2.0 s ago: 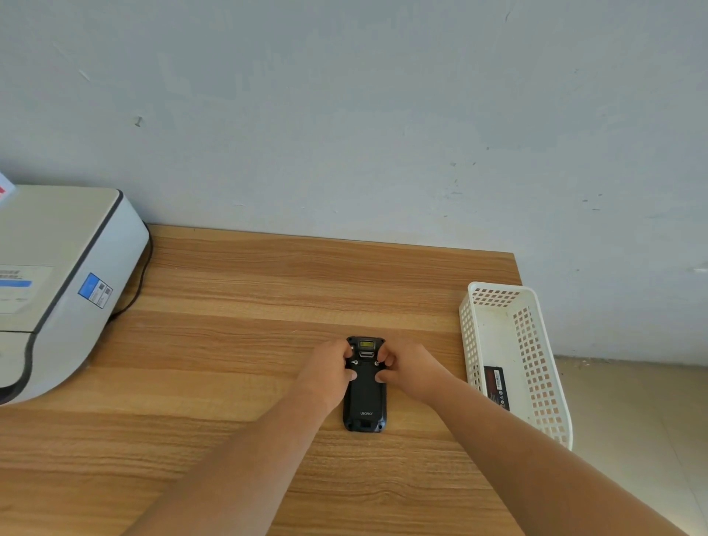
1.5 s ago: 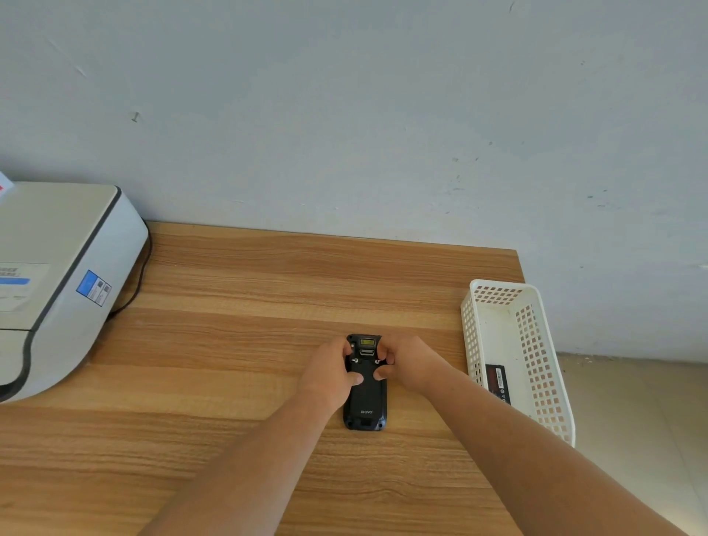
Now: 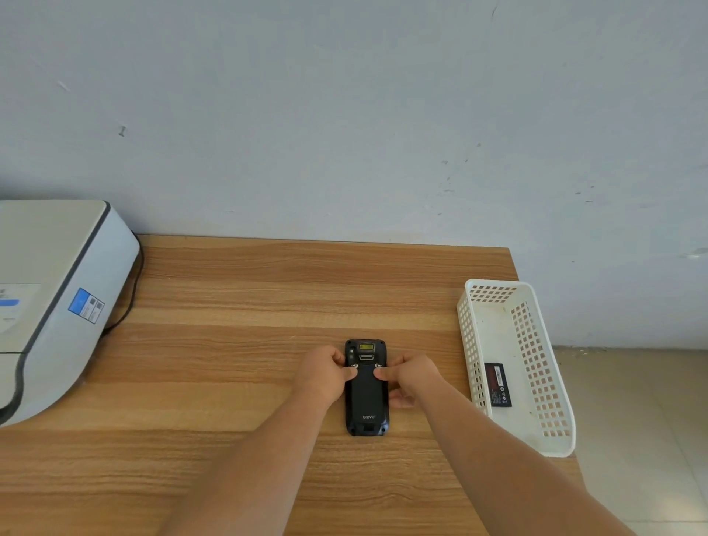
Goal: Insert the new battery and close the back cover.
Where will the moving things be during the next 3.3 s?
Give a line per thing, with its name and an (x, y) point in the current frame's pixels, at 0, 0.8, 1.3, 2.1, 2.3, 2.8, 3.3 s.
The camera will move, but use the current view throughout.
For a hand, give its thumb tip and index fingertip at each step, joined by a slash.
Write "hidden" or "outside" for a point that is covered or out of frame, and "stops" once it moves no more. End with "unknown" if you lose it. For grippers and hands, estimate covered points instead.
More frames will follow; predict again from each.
left hand: (354, 369)/(347, 362) (362, 401)/(349, 372) (358, 421)/(349, 369) (356, 371)/(348, 363) (356, 371)/(348, 362) (365, 374)/(350, 364) (355, 379)/(349, 368)
right hand: (374, 375)/(388, 369) (378, 399)/(386, 382) (378, 427)/(387, 377) (381, 376)/(389, 371) (380, 377)/(388, 372) (374, 374)/(389, 372) (379, 386)/(386, 376)

